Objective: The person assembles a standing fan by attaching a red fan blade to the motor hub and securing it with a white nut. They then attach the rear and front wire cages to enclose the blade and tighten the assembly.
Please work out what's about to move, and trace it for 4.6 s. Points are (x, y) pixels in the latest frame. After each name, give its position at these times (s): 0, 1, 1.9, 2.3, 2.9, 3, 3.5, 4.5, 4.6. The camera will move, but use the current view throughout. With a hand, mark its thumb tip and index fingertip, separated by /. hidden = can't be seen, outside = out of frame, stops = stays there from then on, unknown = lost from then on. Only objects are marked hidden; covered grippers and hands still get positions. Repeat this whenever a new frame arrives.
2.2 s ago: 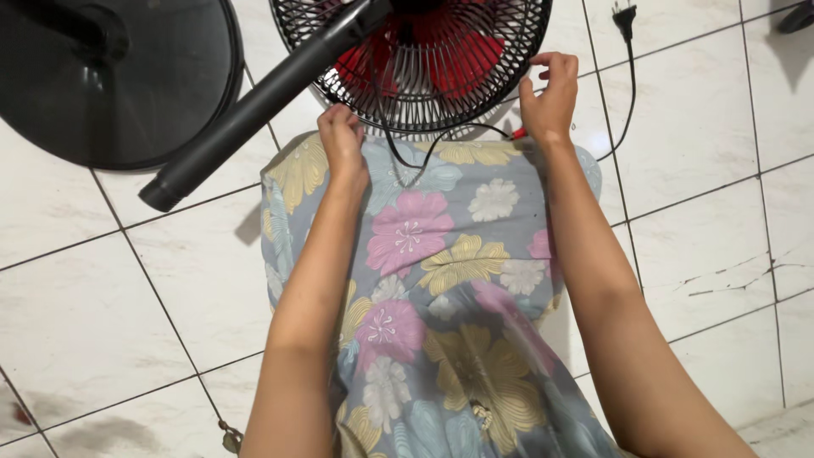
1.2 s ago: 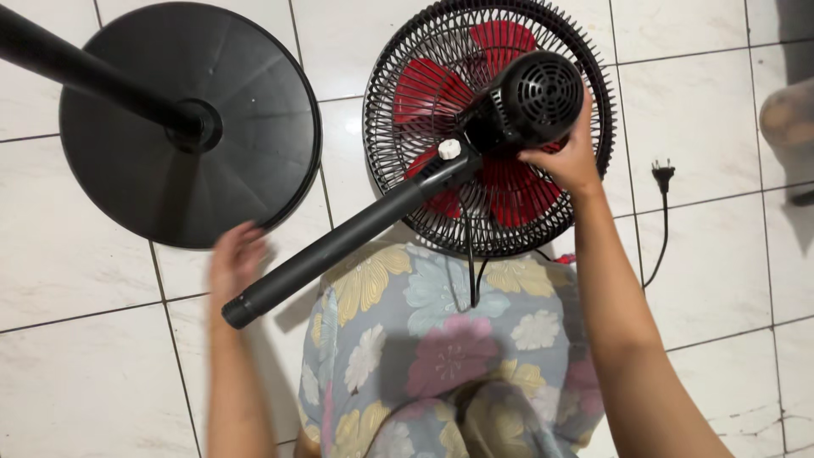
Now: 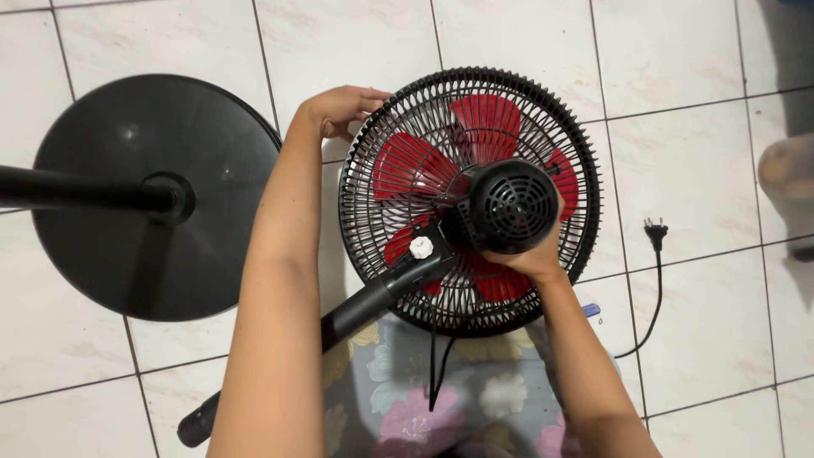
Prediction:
black fan head with red blades and wire cage: (471, 201) (485, 202) (483, 191) (476, 199) (460, 209) (457, 206) (450, 198) stops
left hand: (386, 104)/(393, 97) (383, 120)/(402, 107) (380, 117)/(400, 99) (413, 70)/(415, 74) (517, 90)/(504, 83) (514, 91)/(504, 77) (506, 90)/(501, 72) (509, 83)/(509, 77) (509, 83)/(509, 78)
right hand: (483, 248)/(537, 185) (518, 271)/(538, 215) (513, 260)/(569, 196) (620, 151)/(607, 150) (542, 100)/(532, 106) (539, 100)/(528, 105) (536, 92)/(517, 95) (539, 88)/(523, 100) (539, 88)/(523, 99)

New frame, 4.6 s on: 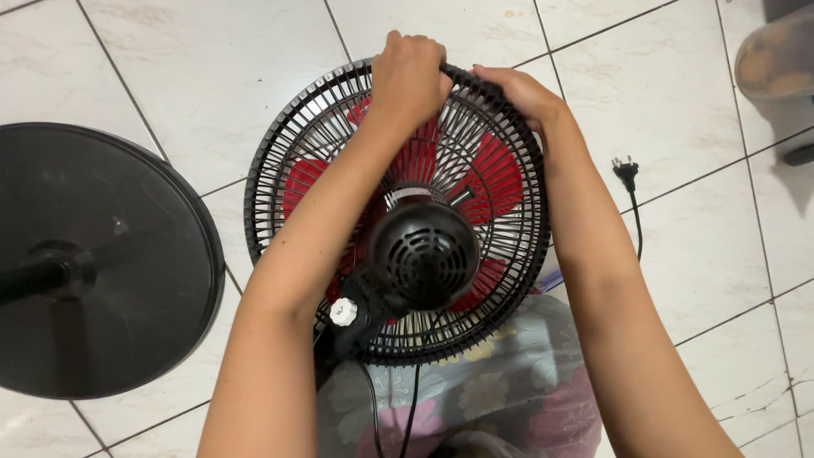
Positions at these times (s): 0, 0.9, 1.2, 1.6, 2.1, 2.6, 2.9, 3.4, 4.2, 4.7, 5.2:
black fan head with red blades and wire cage: (401, 211) (408, 222) (407, 221) (413, 237) (421, 246) (427, 247) (420, 247) (421, 241) (416, 225) (398, 199) (406, 199)
left hand: (438, 75)/(437, 68) (403, 69)/(407, 66) (402, 74)/(415, 59) (383, 82)/(385, 89) (396, 98)/(407, 101) (405, 98)/(408, 102) (374, 99)/(366, 125) (368, 97)/(370, 115) (386, 158)/(353, 90) (405, 146)/(360, 70) (436, 347)/(479, 286)
right hand: (479, 68)/(463, 83) (487, 74)/(471, 84) (491, 79)/(482, 82) (499, 100)/(482, 96) (417, 92)/(422, 105) (430, 99)/(431, 107) (400, 112)/(403, 100) (382, 108)/(388, 105) (538, 109)/(519, 112) (558, 202)/(543, 196) (539, 226)/(526, 218)

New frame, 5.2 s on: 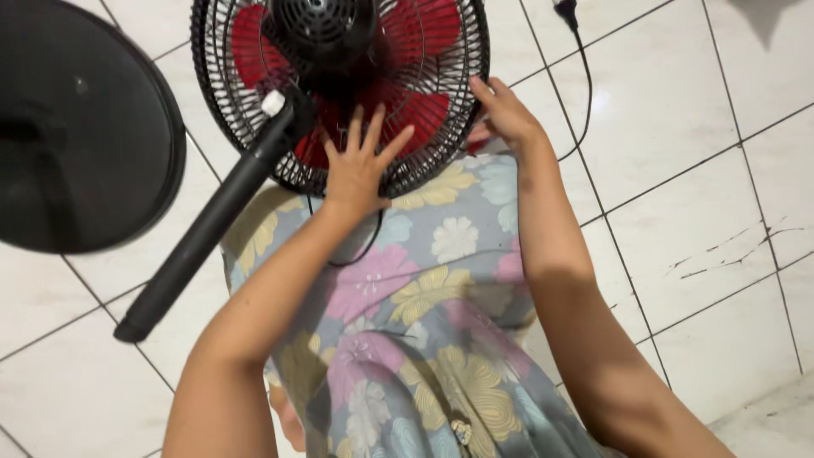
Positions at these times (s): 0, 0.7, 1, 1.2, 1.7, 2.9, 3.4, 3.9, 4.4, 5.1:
black fan head with red blades and wire cage: (341, 61) (307, 41) (305, 39) (296, 40) (298, 42) (306, 51) (310, 31) (299, 29) stops
screwdriver with purple and red handle: (477, 145) (477, 145) (477, 145) (477, 145) (477, 145) (477, 145) (476, 136) (439, 109) (393, 110) (386, 110)
left hand: (389, 205)/(411, 125) (337, 155)/(369, 89) (345, 162)/(360, 84) (342, 144)/(353, 67) (344, 138)/(348, 64) (390, 139)/(395, 133) (387, 133)/(394, 128) (390, 129)/(398, 123) (393, 127)/(402, 119) (395, 126)/(402, 118)
right hand: (474, 82)/(470, 88) (503, 31)/(503, 23) (484, 30)/(483, 29) (483, 38)/(484, 42) (419, 110)/(419, 101) (402, 134)/(392, 123) (477, 134)/(467, 116) (451, 122)/(455, 111) (406, 116)/(417, 117) (409, 110)/(415, 110)

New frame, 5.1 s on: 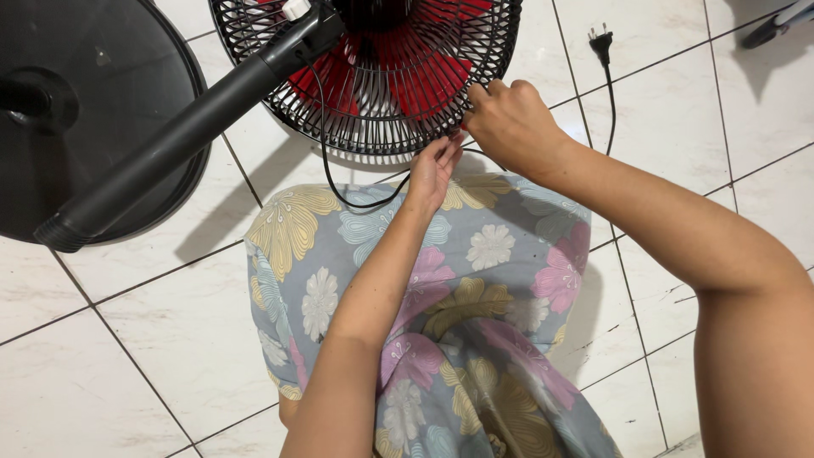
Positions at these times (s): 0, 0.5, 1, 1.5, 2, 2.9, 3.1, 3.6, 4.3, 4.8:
right hand: (482, 126)/(486, 127) (472, 118)/(479, 115) (479, 115)/(469, 105) (472, 121)/(473, 116) (468, 118)/(465, 103) (465, 114)/(465, 105) (464, 112)/(465, 98) (471, 117)/(469, 106) (471, 115)/(474, 113) (461, 113)/(465, 104)

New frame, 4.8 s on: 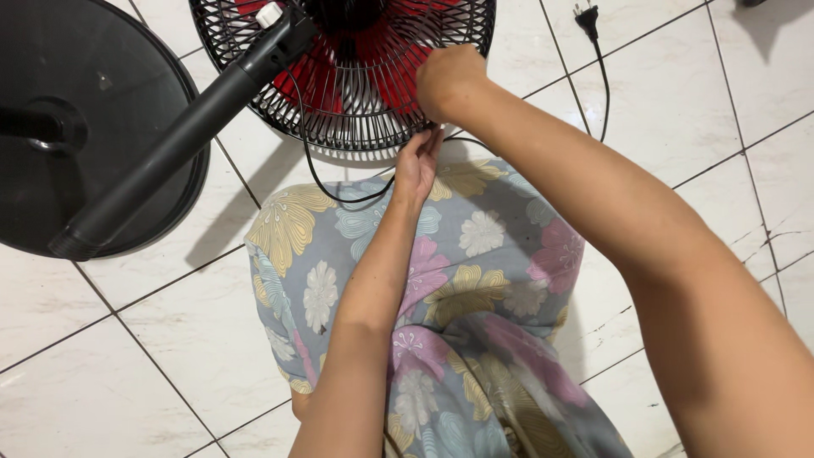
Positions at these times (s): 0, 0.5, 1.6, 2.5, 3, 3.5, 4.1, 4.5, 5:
black fan head with red blades and wire cage: (343, 38) (349, 40) (347, 48) (341, 50) (350, 51) (348, 72) (383, 66) (387, 65) (391, 66)
screwdriver with purple and red handle: hidden hidden hidden hidden (449, 98) (429, 112) (402, 139) stops
left hand: (425, 135)/(428, 127) (430, 134)/(431, 131) (428, 134)/(429, 132) (424, 135)/(428, 131) (405, 126)/(411, 115) (372, 137)/(381, 127) (379, 132)/(391, 117) (382, 127)/(389, 114) (385, 120)/(388, 107)
right hand: (438, 100)/(442, 90) (443, 108)/(445, 108) (433, 109)/(434, 103) (452, 117)/(457, 96) (461, 98)/(466, 96) (442, 105)/(444, 103) (416, 134)/(414, 135) stops

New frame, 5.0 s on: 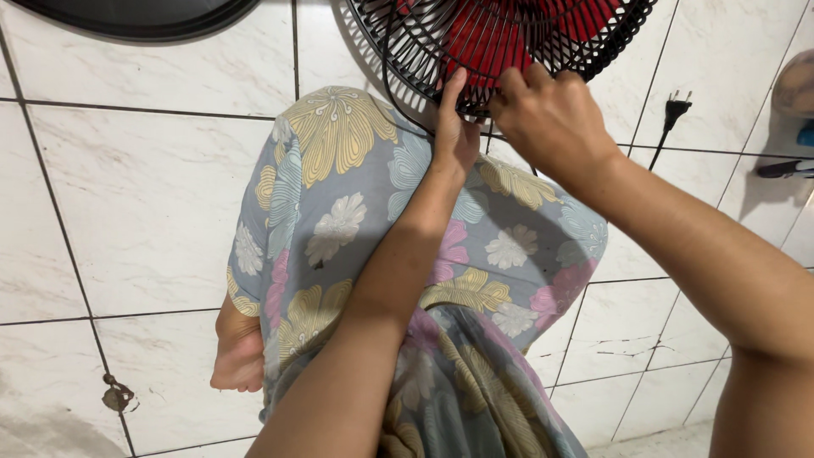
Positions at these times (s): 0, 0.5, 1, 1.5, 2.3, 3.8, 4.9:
black fan head with red blades and wire cage: (499, 25) (499, 27) (485, 26) (480, 36) (482, 43) (471, 38) (462, 36)
right hand: (514, 112)/(517, 113) (519, 102)/(526, 109) (530, 102)/(531, 100) (505, 108)/(514, 99) (512, 100)/(519, 96) (513, 107)/(525, 91) (491, 106)/(504, 88)

